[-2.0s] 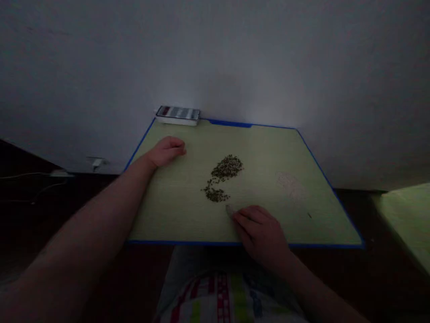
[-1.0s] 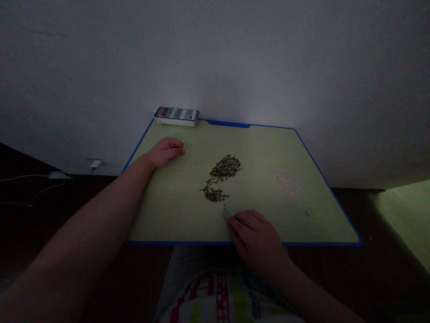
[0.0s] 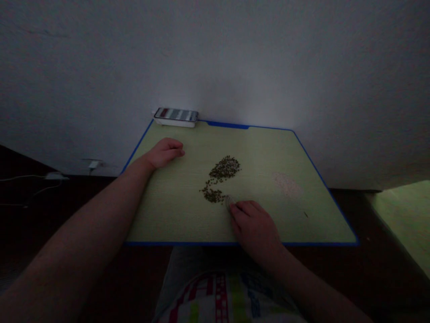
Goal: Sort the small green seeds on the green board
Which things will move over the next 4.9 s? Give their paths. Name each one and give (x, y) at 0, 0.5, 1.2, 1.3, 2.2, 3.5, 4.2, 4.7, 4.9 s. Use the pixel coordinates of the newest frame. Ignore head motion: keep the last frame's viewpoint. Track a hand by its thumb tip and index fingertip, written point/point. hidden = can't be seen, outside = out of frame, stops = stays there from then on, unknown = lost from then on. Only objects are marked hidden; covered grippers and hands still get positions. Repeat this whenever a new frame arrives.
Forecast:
small clear plastic scraper: (228, 202) (253, 181) (233, 197) (231, 202) (227, 206) (226, 207) (223, 207) stops
right hand: (235, 212)/(228, 206) (256, 189)/(252, 190) (240, 207)/(231, 202) (240, 209)/(230, 204) (237, 214)/(229, 211) (231, 209)/(223, 209) stops

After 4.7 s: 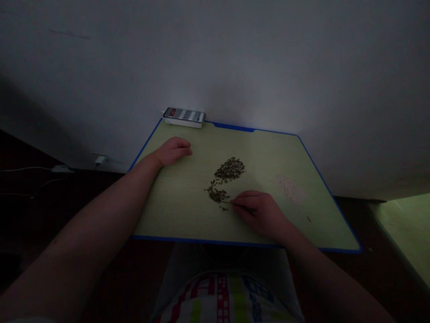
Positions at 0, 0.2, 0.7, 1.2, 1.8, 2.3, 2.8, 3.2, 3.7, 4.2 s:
small clear plastic scraper: (228, 203) (227, 204) (229, 196) (226, 210) (235, 232) (234, 225) (211, 222) (221, 232) (233, 236) (237, 240)
right hand: (236, 206)/(227, 207) (234, 207)/(226, 207) (235, 200)/(228, 196) (236, 209)/(235, 212) (244, 232)/(246, 237) (242, 224)/(240, 227) (218, 217)/(217, 223) (228, 224)/(227, 231) (241, 231)/(240, 238) (246, 241)/(239, 245)

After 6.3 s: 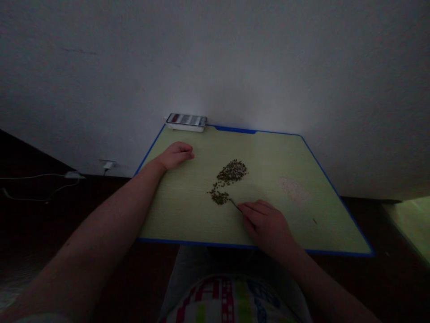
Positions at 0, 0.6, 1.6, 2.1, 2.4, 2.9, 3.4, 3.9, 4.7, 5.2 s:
small clear plastic scraper: (235, 205) (230, 212) (239, 205) (235, 210) (234, 208) (230, 205) (229, 199) (247, 189) (273, 172) (253, 177)
right hand: (246, 213)/(236, 207) (242, 222)/(232, 215) (248, 220)/(237, 211) (245, 224)/(234, 216) (245, 221)/(233, 214) (240, 215)/(228, 207) (236, 214)/(226, 200) (252, 205)/(243, 192) (282, 180)/(275, 174) (263, 180)/(255, 178)

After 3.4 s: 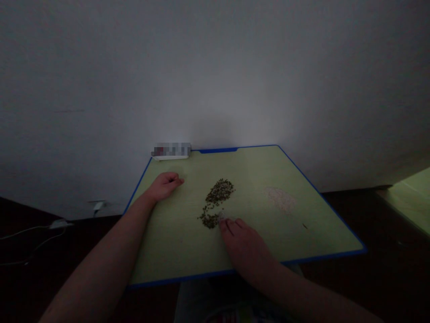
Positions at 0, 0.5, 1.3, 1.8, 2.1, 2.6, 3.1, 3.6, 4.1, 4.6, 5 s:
small clear plastic scraper: (221, 220) (237, 206) (257, 185) (240, 193) (235, 216) (251, 196) (238, 209) (228, 217) (235, 221) (224, 225) (232, 215)
right hand: (230, 235)/(218, 221) (244, 222)/(234, 209) (266, 191)/(259, 187) (250, 195)/(243, 193) (250, 226)/(236, 217) (258, 209)/(250, 198) (252, 211)/(242, 206) (244, 218)/(230, 215) (249, 225)/(238, 221) (239, 240)/(225, 229) (247, 215)/(236, 212)

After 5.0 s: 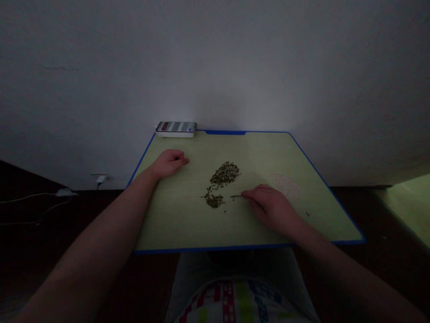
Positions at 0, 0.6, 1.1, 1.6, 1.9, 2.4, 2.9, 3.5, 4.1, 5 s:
small clear plastic scraper: (236, 196) (236, 199) (227, 209) (232, 236) (234, 237) (225, 214) (233, 206) (223, 210) (225, 207) (226, 206)
right hand: (252, 198)/(241, 194) (246, 196)/(238, 194) (237, 204)/(227, 201) (244, 230)/(233, 230) (247, 232)/(236, 233) (239, 233)/(225, 222) (245, 221)/(233, 211) (237, 226)/(224, 215) (238, 222)/(226, 213) (240, 221)/(226, 212)

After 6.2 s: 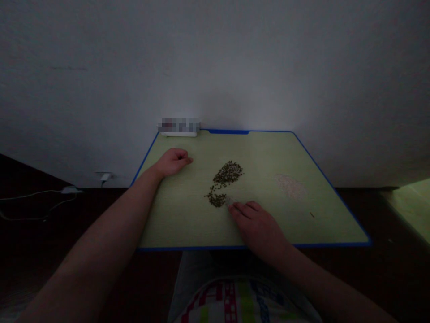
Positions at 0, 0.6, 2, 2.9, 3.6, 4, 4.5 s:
small clear plastic scraper: (229, 203) (226, 206) (265, 182) (238, 183) (239, 181) (258, 177) (243, 177)
right hand: (240, 217)/(228, 207) (234, 218)/(224, 208) (267, 193)/(263, 187) (245, 194)/(236, 185) (245, 192)/(236, 184) (262, 188)/(256, 181) (248, 190)/(240, 181)

